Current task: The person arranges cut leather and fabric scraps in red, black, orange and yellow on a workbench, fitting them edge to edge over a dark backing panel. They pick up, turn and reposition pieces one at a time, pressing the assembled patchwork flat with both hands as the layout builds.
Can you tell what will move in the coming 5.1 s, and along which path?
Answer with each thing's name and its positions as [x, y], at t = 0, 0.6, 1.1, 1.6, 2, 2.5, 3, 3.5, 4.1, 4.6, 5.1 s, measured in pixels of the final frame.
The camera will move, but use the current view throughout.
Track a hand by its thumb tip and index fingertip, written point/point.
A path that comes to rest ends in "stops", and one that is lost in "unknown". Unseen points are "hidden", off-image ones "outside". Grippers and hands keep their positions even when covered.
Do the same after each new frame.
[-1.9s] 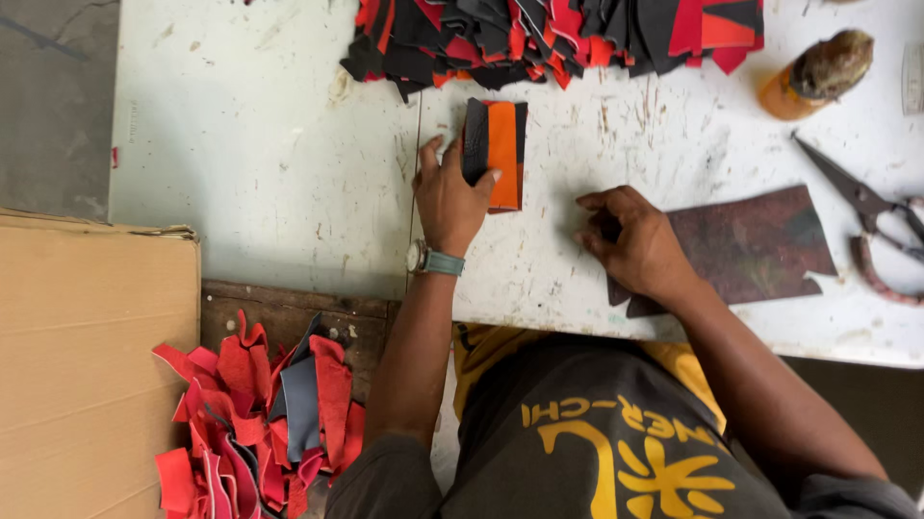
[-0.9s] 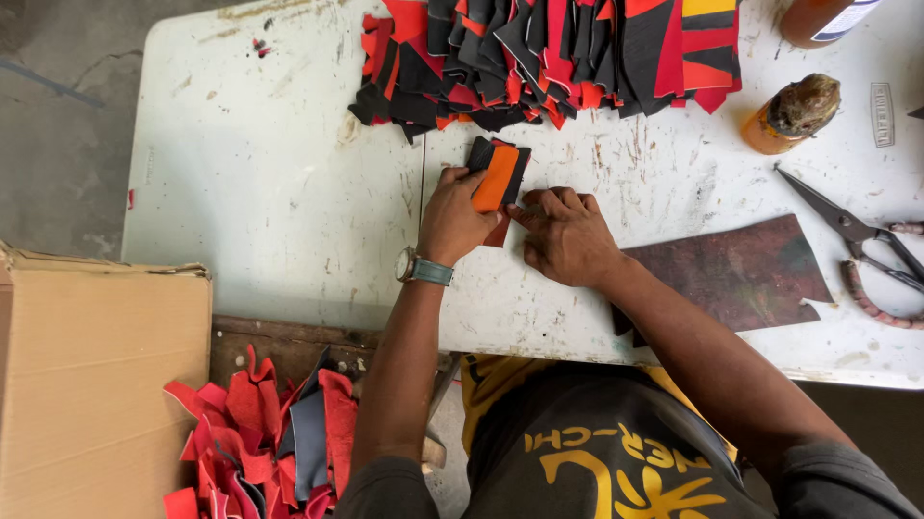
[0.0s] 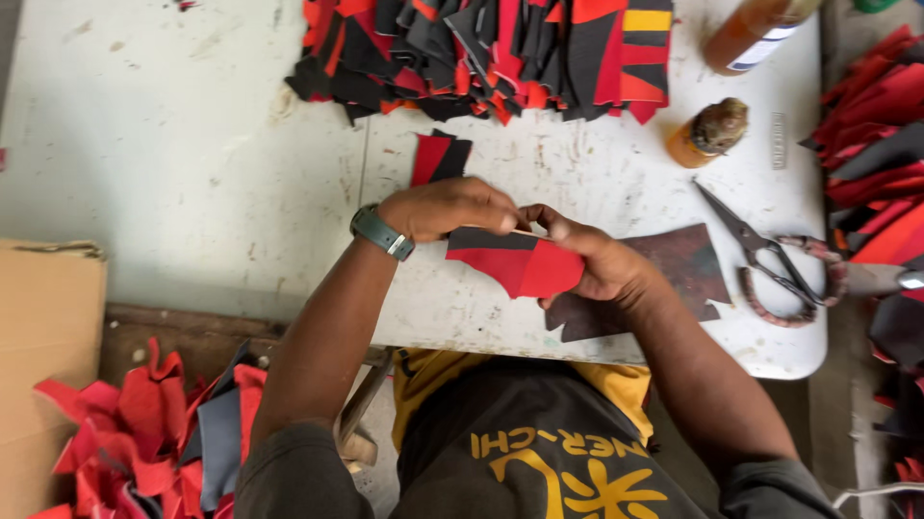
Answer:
orange and black leather piece: [506, 186] [567, 193] [607, 186] [598, 201] [598, 201] [598, 201] [598, 201] [598, 201] [598, 201] [587, 249] [578, 157]
red and dark grey leather piece: [514, 262] [518, 205] [485, 237] [492, 208] [490, 202] [514, 232] [505, 253] [501, 255] [392, 224] [475, 233] [510, 254]
dark brown notched template panel: [644, 284] [644, 284] [644, 284] [617, 292] [615, 312] [599, 310] [594, 265] [591, 265] [480, 159] [570, 185] [617, 217]
left hand: [506, 213]/[522, 223] [523, 226]/[521, 203] [492, 264]/[494, 215] [480, 200]/[494, 191] [468, 188]/[484, 180] [496, 213]/[511, 206] [515, 227]/[534, 224] [501, 220]/[524, 224] [398, 173]/[403, 170] [487, 176]/[498, 162] [528, 199]/[543, 194]
right hand: [559, 221]/[512, 221] [581, 237]/[568, 175] [595, 205]/[615, 186] [621, 300]/[660, 210] [612, 320]/[634, 251] [624, 299]/[615, 253] [585, 254]/[588, 212] [582, 251]/[584, 211] [639, 204]/[668, 179] [606, 208]/[620, 182] [641, 203]/[618, 189]

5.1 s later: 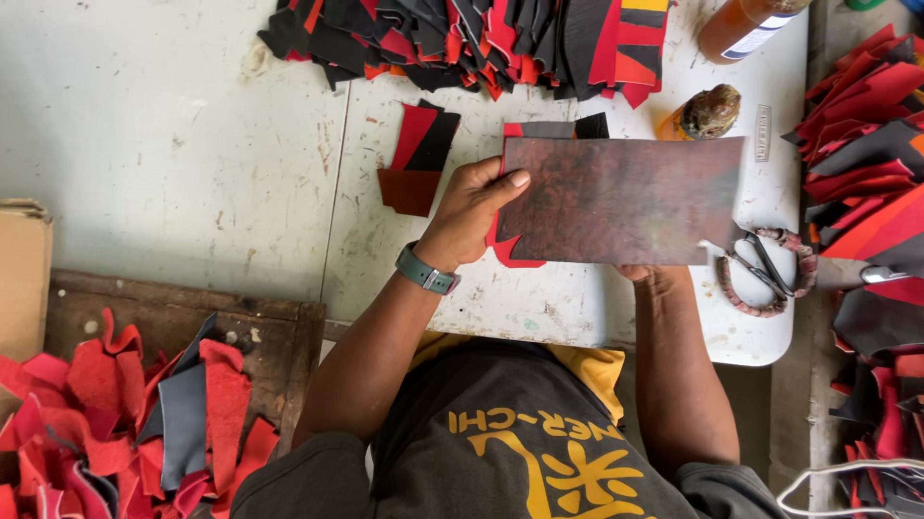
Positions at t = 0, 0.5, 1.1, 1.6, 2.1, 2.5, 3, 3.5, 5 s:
orange and black leather piece: [592, 130] [574, 243] [577, 124] [579, 126] [590, 127] [592, 126] [593, 128] [598, 129] [527, 195]
red and dark grey leather piece: [501, 235] [486, 231] [490, 235] [490, 237] [485, 238] [484, 239] [482, 240] [483, 242] [467, 202]
dark brown notched template panel: [621, 200] [591, 184] [594, 186] [599, 190] [600, 191] [600, 192] [600, 194] [606, 196] [598, 276]
left hand: [523, 177]/[539, 173] [504, 172]/[518, 163] [507, 174]/[521, 165] [510, 176]/[524, 166] [508, 176]/[522, 168] [505, 176]/[520, 168] [504, 179]/[519, 166] [509, 180]/[525, 166] [476, 201]/[483, 172]
right hand: [638, 188]/[614, 173] [624, 196]/[591, 195] [635, 206]/[586, 200] [637, 200]/[581, 191] [639, 200]/[588, 190] [646, 198]/[587, 187] [646, 198]/[579, 188] [638, 198]/[581, 189] [505, 224]/[512, 191]

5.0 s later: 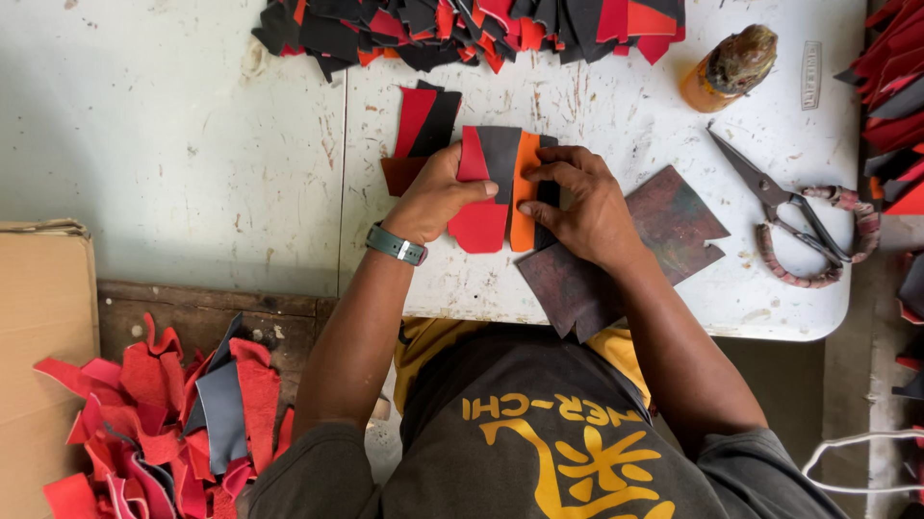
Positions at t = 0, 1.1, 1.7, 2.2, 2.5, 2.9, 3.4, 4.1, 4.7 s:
orange and black leather piece: [531, 189] [523, 191] [592, 177] [607, 163] [607, 183] [621, 191] [617, 187] [595, 210] [606, 208]
red and dark grey leather piece: [485, 189] [480, 190] [517, 178] [528, 162] [528, 189] [544, 188] [541, 186] [525, 210] [543, 212]
left hand: [494, 187]/[500, 157] [502, 190]/[493, 153] [539, 183]/[545, 107] [552, 168]/[543, 117] [549, 183]/[562, 126] [579, 154]/[580, 124] [578, 154]/[575, 126] [557, 170]/[568, 141] [572, 158]/[576, 139]
right hand: [524, 209]/[529, 174] [518, 217]/[517, 191] [564, 192]/[562, 115] [572, 180]/[580, 122] [570, 196]/[572, 147] [615, 156]/[634, 135] [605, 154]/[616, 136] [575, 184]/[585, 155] [598, 165]/[597, 145]

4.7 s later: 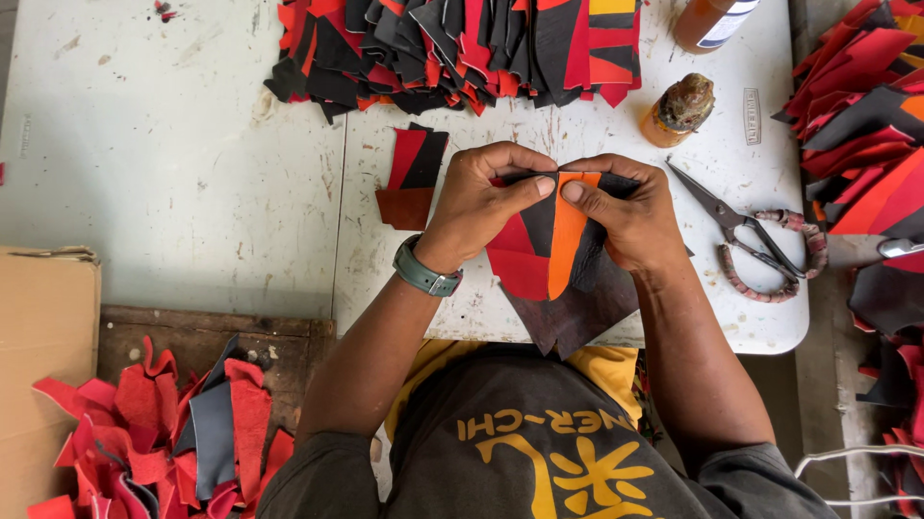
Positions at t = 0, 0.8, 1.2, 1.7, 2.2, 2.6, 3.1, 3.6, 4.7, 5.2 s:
orange and black leather piece: [580, 231] [571, 231] [571, 202] [598, 222] [597, 197] [598, 193] [584, 174] [593, 178] [602, 164] [604, 161]
red and dark grey leather piece: [523, 235] [515, 226] [508, 204] [532, 226] [528, 200] [527, 196] [517, 179] [526, 176] [527, 160] [529, 155]
left hand: [546, 186]/[549, 169] [521, 186]/[536, 170] [522, 218]/[528, 198] [548, 258]/[559, 229] [546, 229]/[547, 195] [548, 226]/[541, 189] [534, 204]/[533, 175] [530, 231]/[536, 212] [541, 225]/[542, 192] [541, 228]/[540, 196]
right hand: [571, 192]/[569, 174] [563, 176]/[560, 177] [571, 220]/[562, 183] [580, 247]/[573, 207] [570, 230]/[582, 175] [565, 224]/[581, 169] [550, 198]/[573, 167] [562, 231]/[553, 195] [571, 226]/[581, 166] [566, 231]/[585, 159]

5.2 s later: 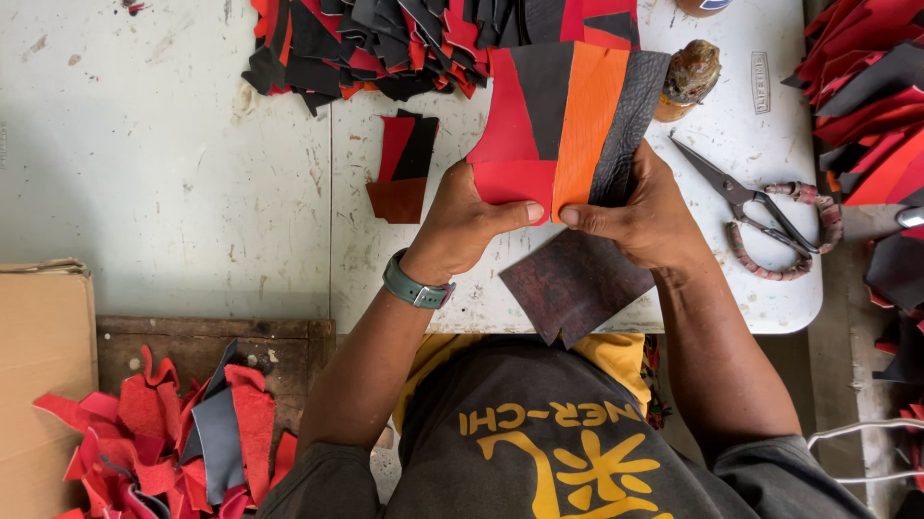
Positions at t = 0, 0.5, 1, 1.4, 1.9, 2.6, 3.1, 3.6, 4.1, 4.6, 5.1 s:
orange and black leather piece: [602, 133] [606, 128] [585, 144] [599, 157] [645, 109] [540, 135] stops
red and dark grey leather piece: [521, 131] [525, 125] [511, 150] [522, 161] [570, 129] [494, 147] [492, 139] [494, 150] stops
left hand: [537, 210]/[534, 175] [538, 203]/[529, 171] [531, 191]/[529, 178] [527, 191]/[532, 174] [584, 119]/[561, 103] [504, 196]/[518, 145] [516, 197]/[526, 145] [518, 193]/[511, 110] [486, 193]/[488, 143] [498, 195]/[494, 133] [497, 173]/[502, 137]
right hand: [564, 212]/[581, 131] [558, 212]/[586, 137] [553, 213]/[558, 185] [562, 204]/[560, 183] [610, 151]/[619, 125] [532, 231]/[535, 167] [517, 206]/[547, 152] [518, 209]/[542, 149] [510, 181]/[515, 123] [513, 187]/[523, 126] [514, 179]/[527, 123]

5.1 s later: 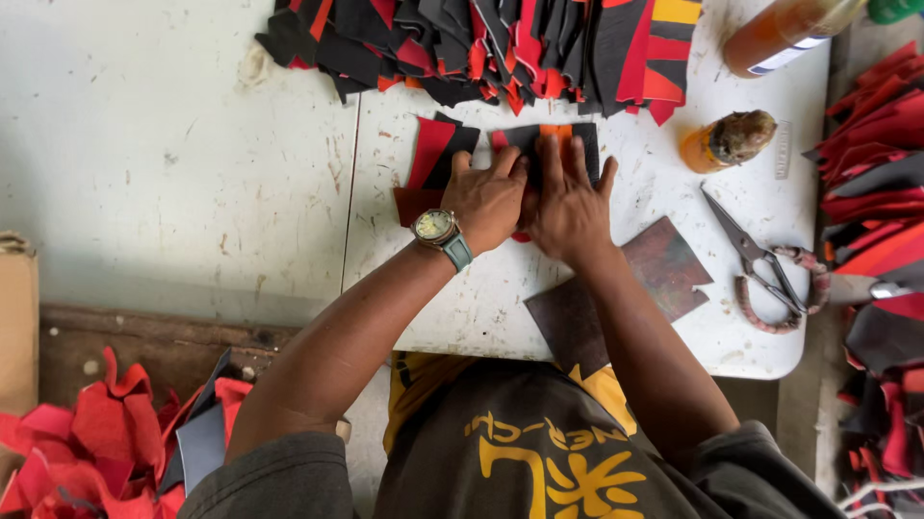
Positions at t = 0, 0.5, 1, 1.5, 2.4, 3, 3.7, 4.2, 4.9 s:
orange and black leather piece: [567, 144] [567, 144] [567, 144] [567, 144] [567, 144] [567, 144] [565, 168] [650, 49] [624, 72]
red and dark grey leather piece: [520, 170] [520, 170] [520, 170] [520, 170] [520, 170] [520, 170] [513, 167] [582, 35] [556, 54]
red, black and brown leather piece: [435, 167] [435, 167] [435, 167] [435, 167] [435, 167] [435, 167] [435, 167] [435, 167] [473, 195]
left hand: [510, 195]/[521, 160] [524, 222]/[522, 155] [521, 225]/[517, 152] [520, 235]/[517, 160] [517, 227]/[514, 157] [518, 230]/[516, 157] [519, 201]/[491, 139] [593, 38]/[562, 2] [461, 178]/[446, 165]
right hand: [530, 206]/[551, 151] [534, 252]/[554, 192] [571, 212]/[566, 204] [550, 165]/[551, 162] [544, 219]/[557, 156] [581, 298]/[576, 258] [564, 286]/[569, 241] [553, 279]/[557, 237] [562, 259]/[565, 224]

